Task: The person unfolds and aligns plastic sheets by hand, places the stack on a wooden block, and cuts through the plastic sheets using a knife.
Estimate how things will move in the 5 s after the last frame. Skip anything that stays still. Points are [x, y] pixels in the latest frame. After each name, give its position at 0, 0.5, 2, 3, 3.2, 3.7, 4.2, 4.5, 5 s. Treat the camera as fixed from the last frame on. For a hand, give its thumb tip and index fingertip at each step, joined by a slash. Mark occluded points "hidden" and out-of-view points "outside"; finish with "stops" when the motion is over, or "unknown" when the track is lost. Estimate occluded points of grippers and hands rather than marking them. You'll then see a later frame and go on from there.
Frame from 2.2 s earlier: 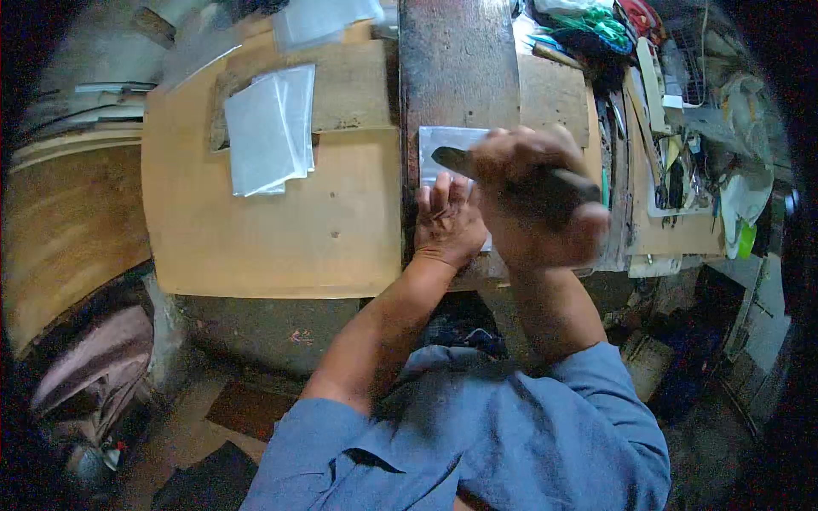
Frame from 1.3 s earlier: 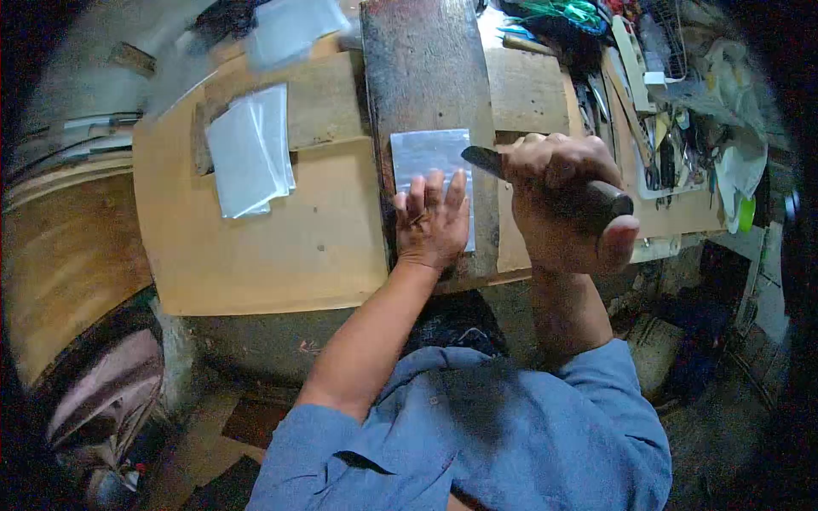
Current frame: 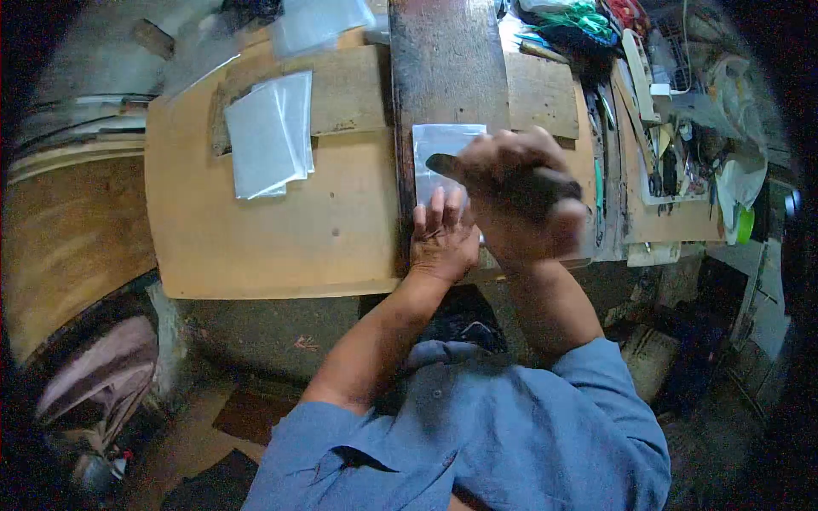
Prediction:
knife with dark wooden handle: [492, 179] [516, 170] [505, 201] [554, 201] [552, 207] [491, 225] [531, 218] [549, 220] [559, 224]
left hand: [479, 228]/[472, 194] [473, 222]/[476, 193] [472, 219]/[466, 200] [474, 222]/[480, 194] [468, 239]/[478, 213] [466, 245]/[459, 226] [470, 240]/[474, 212] stops
right hand: [581, 209]/[500, 146] [593, 205]/[525, 149] [584, 223]/[509, 170] [615, 235]/[558, 180] [611, 245]/[555, 185] [571, 283]/[489, 201] [614, 249]/[549, 182] [629, 263]/[571, 201] [624, 261]/[566, 203]

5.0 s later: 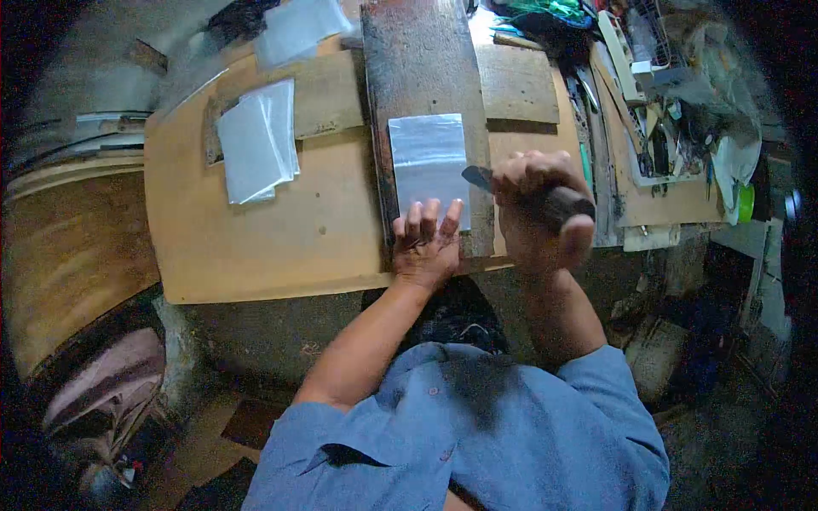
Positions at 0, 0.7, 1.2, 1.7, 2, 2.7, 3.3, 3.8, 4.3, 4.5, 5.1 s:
knife with dark wooden handle: [516, 190] [452, 207] [495, 204] [516, 198] [514, 205] [443, 223] [490, 225] [520, 221] [444, 237] [464, 242] [497, 233]
left hand: [451, 230]/[458, 203] [454, 235]/[447, 213] [452, 227]/[451, 206] [452, 233]/[460, 204] [460, 273]/[453, 230] [465, 278]/[448, 234] [465, 276]/[451, 229] [466, 277]/[452, 228] [462, 280]/[447, 237] [462, 276]/[449, 231] [465, 276]/[451, 228]
right hand: [590, 220]/[526, 171] [527, 246]/[462, 199] [557, 224]/[503, 187] [589, 227]/[528, 179] [579, 241]/[521, 186] [524, 261]/[462, 205] [557, 250]/[497, 196] [603, 247]/[543, 197] [495, 269]/[449, 223] [547, 283]/[476, 222] [556, 269]/[506, 209]

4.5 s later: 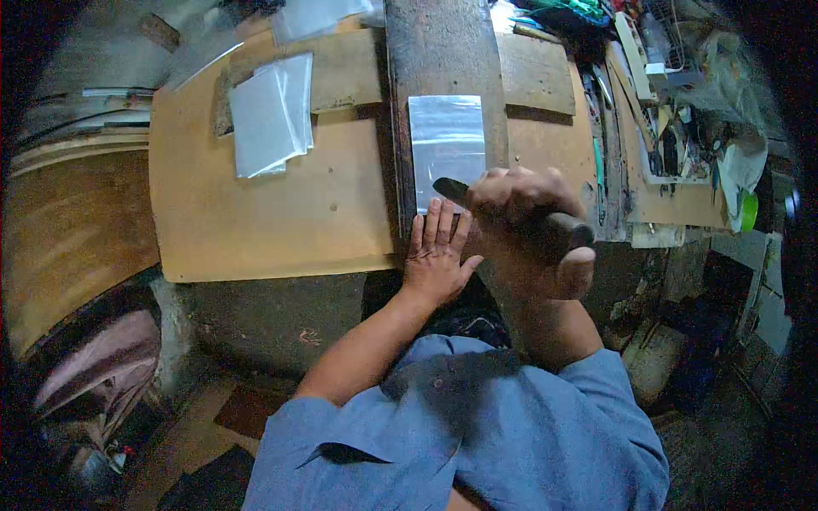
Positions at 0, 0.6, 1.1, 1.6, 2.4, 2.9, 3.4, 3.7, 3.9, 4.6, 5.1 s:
knife with dark wooden handle: [498, 208] [529, 202] [548, 200] [487, 231] [513, 209] [543, 210] [544, 226] [526, 241] [479, 253] [471, 237] [510, 234]
left hand: [475, 260]/[465, 213] [478, 259]/[468, 209] [477, 266]/[468, 219] [471, 265]/[460, 228] [477, 263]/[466, 215] [479, 261]/[468, 215] [431, 193]/[450, 160] [425, 195]/[438, 153] stops
right hand: [582, 252]/[509, 189] [590, 238]/[536, 181] [615, 234]/[556, 186] [585, 307]/[509, 237] [588, 256]/[532, 192] [610, 243]/[556, 196] [603, 263]/[547, 210] [601, 294]/[544, 234] [555, 311]/[500, 250] [549, 279]/[500, 227] [567, 273]/[522, 217]

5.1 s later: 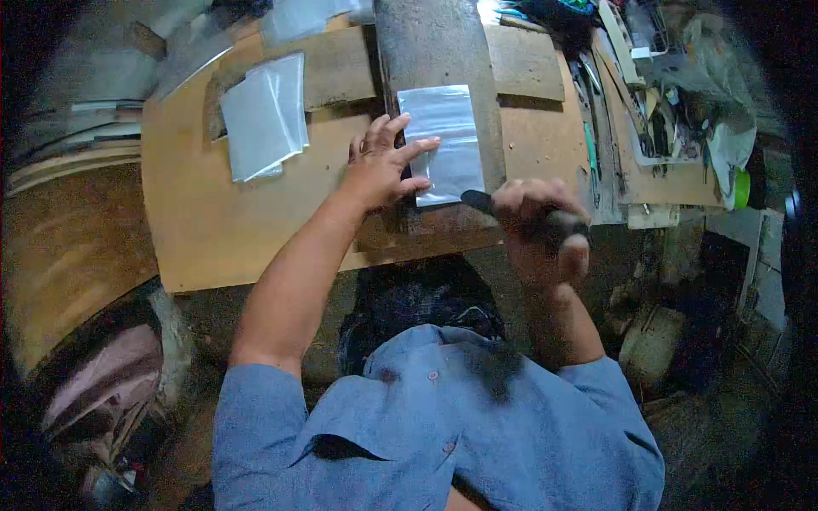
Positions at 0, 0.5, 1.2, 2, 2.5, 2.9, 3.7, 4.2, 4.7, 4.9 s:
knife with dark wooden handle: [514, 212] [565, 216] [504, 205] [500, 213] [480, 198] [483, 198] [573, 192] [536, 183] [472, 160] [447, 134]
right hand: [573, 245]/[524, 196] [635, 279]/[588, 208] [565, 238]/[501, 199] [572, 262]/[512, 201] [473, 203]/[478, 169] [472, 201]/[479, 174] [661, 224]/[593, 188] [640, 229]/[565, 179] [573, 205]/[494, 163] [544, 154]/[468, 131]

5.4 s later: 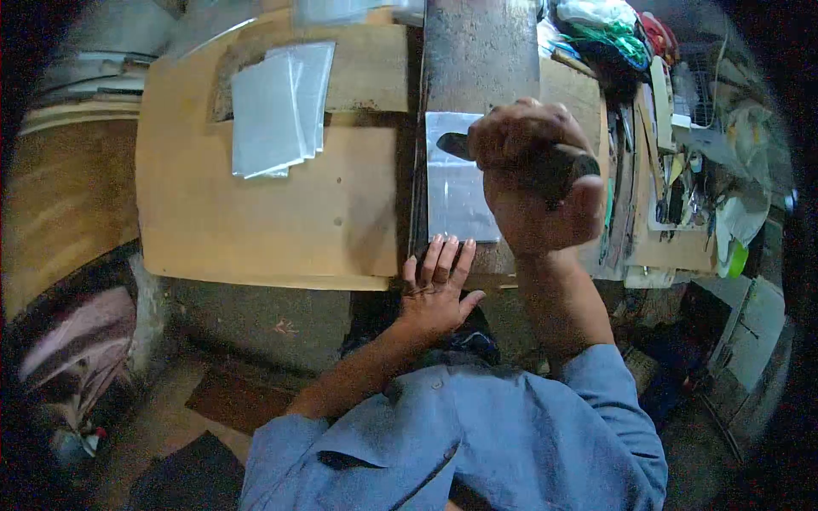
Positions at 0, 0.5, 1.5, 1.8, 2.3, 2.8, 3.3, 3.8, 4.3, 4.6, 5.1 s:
knife with dark wooden handle: [504, 153] [571, 145] [576, 191] stops
stack of clear plastic sheets: [460, 178] [464, 175] [498, 199] [475, 214] [470, 302] [421, 264] [435, 296] [446, 299] [448, 303] [452, 293] [468, 245]
left hand: [480, 294]/[468, 250] [469, 285]/[459, 238] [502, 252]/[495, 216] [480, 236]/[489, 218] [483, 339]/[492, 320] [425, 306]/[420, 279] [433, 331]/[435, 315] [457, 337]/[454, 312] [453, 319]/[462, 301] [473, 297]/[479, 282] [486, 225]/[485, 216]
right hand: [613, 201]/[520, 131] [552, 126]/[570, 122] [530, 253]/[536, 243] [473, 325]/[495, 303] [529, 324]/[525, 300] [551, 321]/[557, 280] [482, 356]/[487, 341] [512, 305]/[498, 295] [512, 273]/[510, 267] [503, 269]/[503, 257] [527, 213]/[537, 201]

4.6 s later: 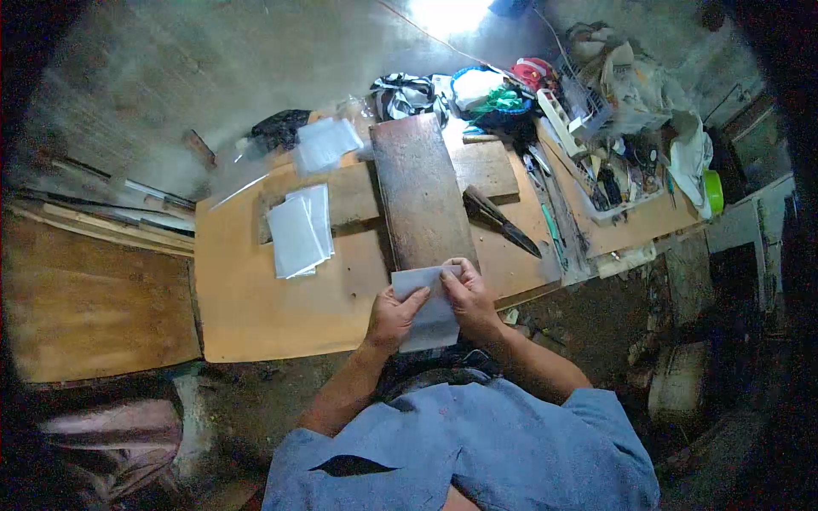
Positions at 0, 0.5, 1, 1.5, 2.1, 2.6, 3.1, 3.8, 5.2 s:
knife with dark wooden handle: [502, 221] [502, 221] [502, 221] [499, 215] [511, 180] [452, 207] [430, 206] [470, 208] [451, 212]
stack of clear plastic sheets: [427, 308] [435, 282] [439, 257] stops
left hand: [426, 291]/[430, 285] [432, 259]/[433, 256] [450, 263]/[441, 236] [456, 255]/[445, 224] [458, 256]/[445, 225] [457, 256]/[441, 232] [457, 256]/[438, 234] [458, 255]/[441, 225] [457, 262]/[446, 238]
right hand: [441, 272]/[442, 268] [457, 243]/[461, 234] [451, 215]/[456, 207] [475, 203]/[477, 183] [492, 176]/[493, 173] [510, 201]/[447, 179] [465, 196]/[421, 187] [507, 206]/[464, 175] [488, 203]/[444, 194]

